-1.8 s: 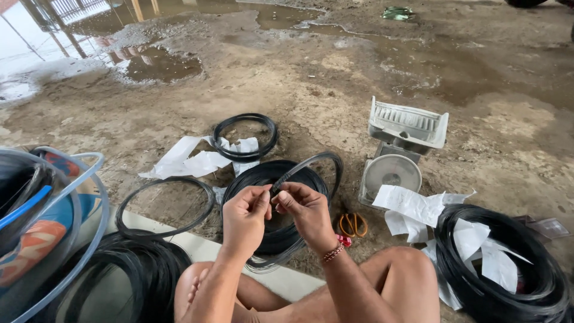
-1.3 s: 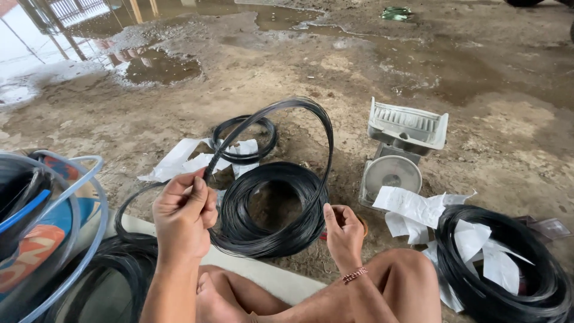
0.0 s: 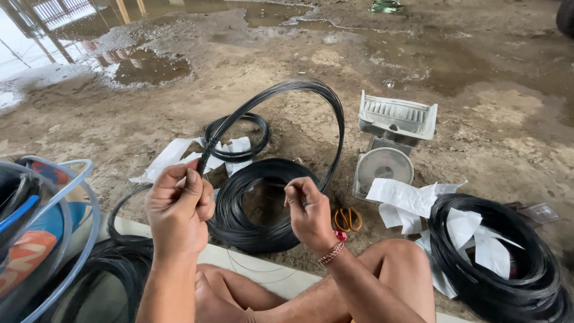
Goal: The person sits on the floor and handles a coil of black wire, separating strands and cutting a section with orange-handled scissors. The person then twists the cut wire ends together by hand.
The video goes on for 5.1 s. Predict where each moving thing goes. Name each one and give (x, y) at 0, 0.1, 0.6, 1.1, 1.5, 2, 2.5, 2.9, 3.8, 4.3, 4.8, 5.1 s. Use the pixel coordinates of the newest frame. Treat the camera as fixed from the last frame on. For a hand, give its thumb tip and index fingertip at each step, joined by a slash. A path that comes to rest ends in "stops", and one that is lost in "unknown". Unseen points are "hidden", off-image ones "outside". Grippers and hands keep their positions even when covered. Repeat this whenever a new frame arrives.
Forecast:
thin coil of black wire: (272, 166) (272, 167) (282, 159) (263, 155) (262, 166) (247, 169) (226, 161) (207, 150) (201, 189) (190, 238) (202, 257) (212, 248)
left hand: (189, 170)/(196, 162) (191, 170)/(198, 162) (205, 169)/(207, 160) (164, 187)/(170, 176) (173, 198)/(176, 189) (268, 223)/(276, 220) (188, 193)/(195, 190) (152, 184)/(168, 184) (128, 218)/(146, 224) (115, 268)/(135, 278) (237, 262)/(228, 277) (238, 246)/(241, 253)
right hand: (289, 189)/(285, 193) (306, 180)/(298, 184) (245, 264)/(249, 222) (344, 187)/(363, 166) (365, 167)/(342, 170) (261, 146)/(252, 149) (269, 211)/(248, 188) (261, 219)/(262, 191) (228, 260)/(230, 251) (219, 292)/(223, 288) (215, 300)/(209, 300) (242, 301)/(225, 291)

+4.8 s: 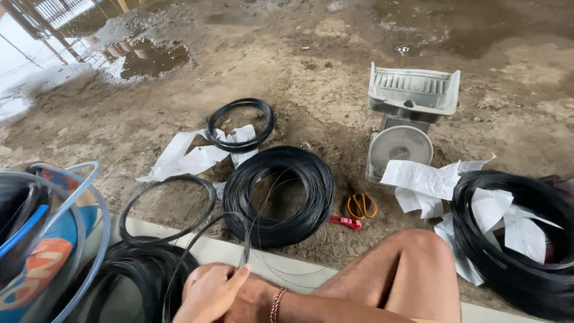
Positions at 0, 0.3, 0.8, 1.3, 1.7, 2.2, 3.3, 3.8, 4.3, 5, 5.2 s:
thin coil of black wire: (206, 265) (211, 259) (202, 255) (202, 242) (203, 234) (199, 234) (204, 235) (210, 240) (218, 241) (237, 241) (230, 234)
orange-handled scissors: (360, 203) (360, 203) (360, 203) (346, 202) (344, 201) (367, 174) (289, 221) (316, 197) (355, 207) stops
left hand: (241, 269)/(234, 284) (241, 253)/(244, 259) (233, 249)/(234, 256) (243, 254)/(236, 260) (242, 245)/(236, 253) (243, 237)/(242, 239) (254, 247)/(251, 253) (251, 246)/(248, 246) (260, 249)/(257, 253) (243, 280)/(234, 278) (232, 250)/(220, 255)
right hand: (224, 306)/(218, 306) (245, 316)/(225, 307) (360, 203)/(364, 204) (356, 214)/(362, 210) (349, 213)/(359, 217) (362, 178)/(366, 182) (282, 225)/(284, 232) (311, 200)/(313, 204) (284, 214)/(274, 205) (292, 236)/(282, 233) (280, 220)/(274, 210)

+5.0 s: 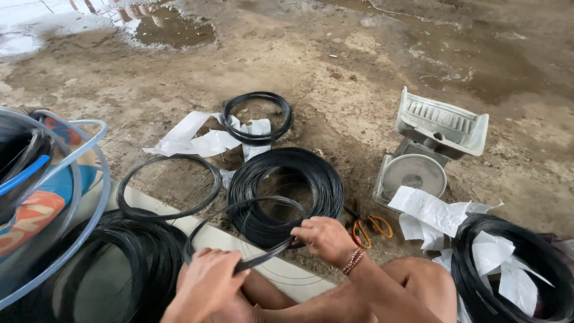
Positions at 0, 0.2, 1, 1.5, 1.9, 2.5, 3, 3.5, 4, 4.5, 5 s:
thin coil of black wire: (247, 233) (244, 226) (285, 211) (312, 197) (315, 222) (299, 211) (320, 243) (302, 237) (322, 219) (310, 214) (326, 214)
left hand: (246, 275)/(237, 270) (244, 243)/(231, 246) (279, 171)/(277, 184) (286, 171)/(290, 189) (293, 187)/(299, 192) (282, 179)/(283, 194) (301, 211)/(304, 217) (285, 208)/(294, 207) (298, 212)/(297, 220) (283, 207)/(290, 208) (294, 213)/(296, 222)
right hand: (304, 240)/(295, 235) (297, 222)/(292, 211) (293, 167)/(302, 173) (299, 188)/(294, 194) (299, 192)/(296, 201) (298, 179)/(288, 181) (305, 164)/(298, 164) (295, 180)/(293, 168) (313, 177)/(312, 180) (290, 219)/(299, 219) (315, 199)/(318, 200)

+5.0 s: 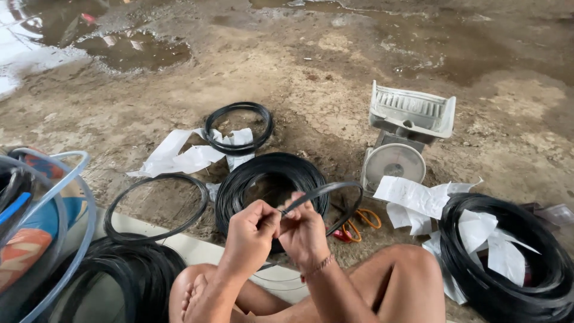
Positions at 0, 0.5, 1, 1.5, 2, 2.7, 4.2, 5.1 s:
thin coil of black wire: (307, 215) (292, 234) (301, 224) (303, 230) (295, 218) (296, 214) (293, 204) (293, 209)
left hand: (276, 218)/(278, 227) (273, 222)/(278, 221) (278, 219)/(274, 226) (277, 221)/(284, 222) (272, 213)/(275, 219) (271, 218)/(279, 218) (269, 211)/(269, 217) (284, 222)/(277, 227)
right hand: (296, 202)/(299, 203) (291, 226)/(294, 227) (296, 206)/(297, 203) (280, 213)/(287, 232) (297, 222)/(299, 230) (288, 204)/(287, 200) (285, 206)/(280, 209) (291, 211)/(277, 211)

